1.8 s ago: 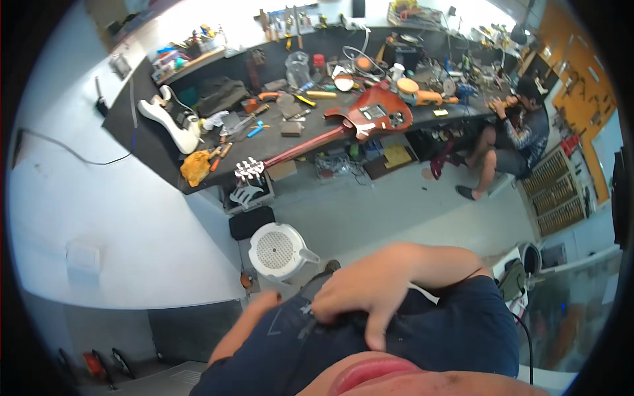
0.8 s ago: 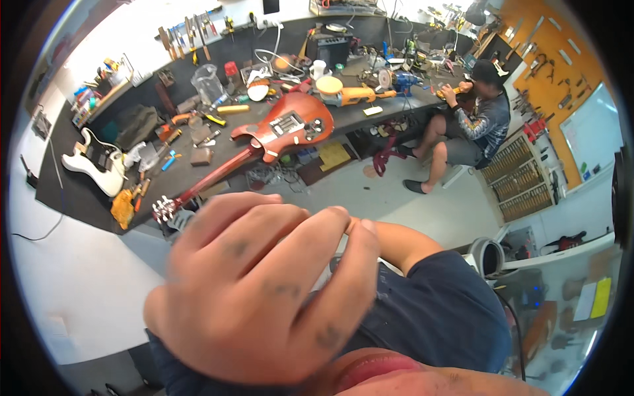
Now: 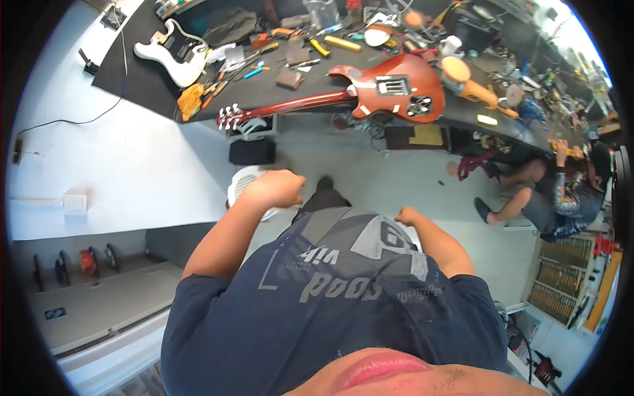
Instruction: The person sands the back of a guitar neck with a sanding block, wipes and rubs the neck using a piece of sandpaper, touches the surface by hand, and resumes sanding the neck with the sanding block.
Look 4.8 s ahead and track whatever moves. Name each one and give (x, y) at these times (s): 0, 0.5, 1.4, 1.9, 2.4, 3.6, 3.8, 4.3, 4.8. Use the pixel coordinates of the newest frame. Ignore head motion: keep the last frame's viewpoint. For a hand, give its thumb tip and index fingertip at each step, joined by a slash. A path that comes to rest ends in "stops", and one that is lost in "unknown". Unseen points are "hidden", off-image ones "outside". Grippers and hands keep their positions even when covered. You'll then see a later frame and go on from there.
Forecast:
left hand: (298, 199)/(296, 184) (263, 114)/(265, 114) (243, 103)/(230, 103) (249, 103)/(234, 103) (258, 100)/(244, 104) (274, 110)/(280, 106) (274, 111)/(280, 106) (272, 109)/(278, 105) (230, 109)/(232, 99)
right hand: (391, 219)/(399, 217) (380, 208)/(385, 214) (279, 205)/(283, 205) (303, 185)/(307, 185) (330, 166)/(334, 167) (297, 121)/(311, 106) (278, 134)/(283, 117) (299, 122)/(304, 106) (297, 116)/(302, 99)

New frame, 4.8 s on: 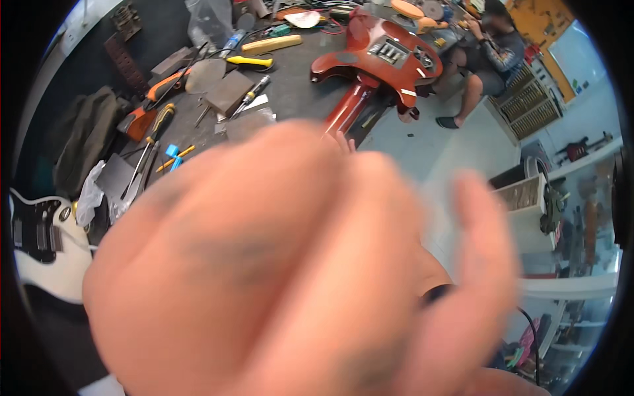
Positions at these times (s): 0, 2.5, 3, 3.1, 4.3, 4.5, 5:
wooden sanding block with gray sandpaper: (250, 124) (267, 129) (308, 158) (315, 152) (332, 178) stops
left hand: (425, 239)/(458, 177) (265, 148)/(259, 124) (301, 181)/(311, 144) (299, 175)/(308, 137) unknown
right hand: (326, 175)/(323, 139) (509, 140)/(490, 115) (313, 180)/(313, 140) (324, 179)/(330, 139) (315, 192)/(343, 162) stops

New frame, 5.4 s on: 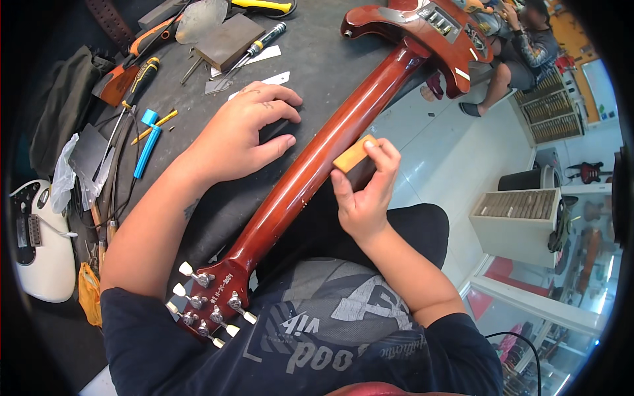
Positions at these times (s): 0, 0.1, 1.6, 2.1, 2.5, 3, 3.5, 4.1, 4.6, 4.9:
wooden sanding block with gray sandpaper: (358, 162) (364, 155) (364, 148) (365, 148) (356, 157) (359, 153) (361, 150) (359, 157) (355, 163) (352, 161)
right hand: (331, 168)/(371, 137) (333, 166)/(373, 136) (334, 161)/(372, 129) (337, 160)/(369, 127) (336, 163)/(363, 128) (338, 164)/(365, 128) (337, 160)/(364, 123) (338, 161)/(365, 123) (334, 169)/(360, 129) (333, 168)/(358, 128)

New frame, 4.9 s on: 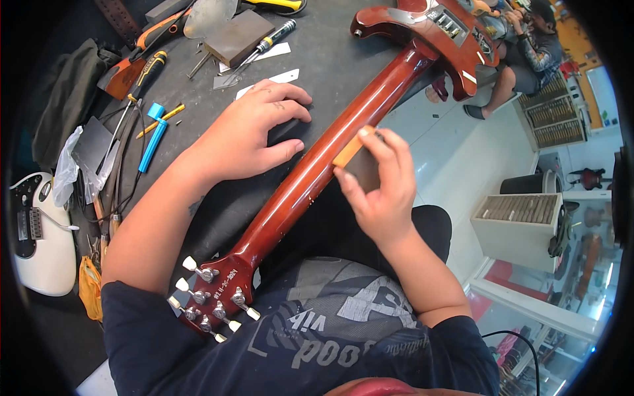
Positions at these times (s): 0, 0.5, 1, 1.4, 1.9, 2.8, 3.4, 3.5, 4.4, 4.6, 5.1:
wooden sanding block with gray sandpaper: (359, 160) (361, 158) (369, 154) (365, 164) (367, 161) (362, 157) (363, 154) (368, 147) (368, 149) (365, 161) (366, 150)
right hand: (340, 167)/(365, 128) (342, 167)/(369, 129) (340, 168)/(377, 136) (340, 166)/(380, 136) (339, 165)/(379, 136) (334, 173)/(379, 133) (335, 169)/(380, 129) (338, 164)/(384, 125) (339, 167)/(382, 127) (337, 173)/(377, 133) (339, 166)/(380, 127)

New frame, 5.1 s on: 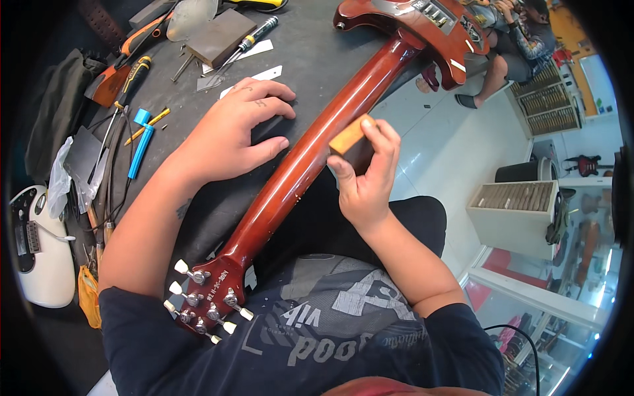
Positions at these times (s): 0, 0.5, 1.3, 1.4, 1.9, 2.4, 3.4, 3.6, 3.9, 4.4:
wooden sanding block with gray sandpaper: (354, 144) (351, 143) (355, 132) (351, 139) (358, 126) (355, 141) (348, 160) (351, 156) (347, 164) (348, 152)
right hand: (327, 161)/(368, 120) (325, 160)/(365, 119) (330, 146)/(361, 107) (331, 146)/(362, 107) (334, 138)/(364, 97) (347, 175)/(340, 121) (353, 182)/(345, 128) (353, 184)/(345, 130) (350, 190)/(341, 137) (345, 181)/(344, 127)

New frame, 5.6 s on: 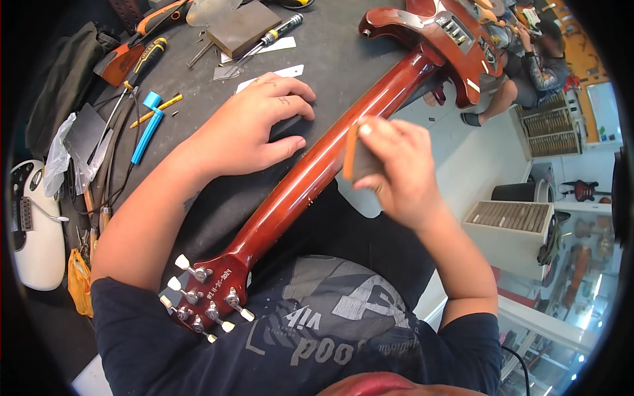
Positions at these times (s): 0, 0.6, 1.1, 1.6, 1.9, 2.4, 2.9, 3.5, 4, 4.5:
wooden sanding block with gray sandpaper: (363, 154) (355, 170) (354, 172) (364, 161) (372, 147) (366, 156) (364, 163) (365, 177) (358, 172) (358, 164)
right hand: (352, 185)/(360, 128) (354, 190)/(358, 135) (351, 197)/(355, 142) (359, 187)/(363, 133) (359, 182)/(365, 126) (360, 187)/(360, 133) (369, 188)/(359, 136) (365, 199)/(360, 147) (357, 194)/(360, 139) (357, 189)/(363, 132)

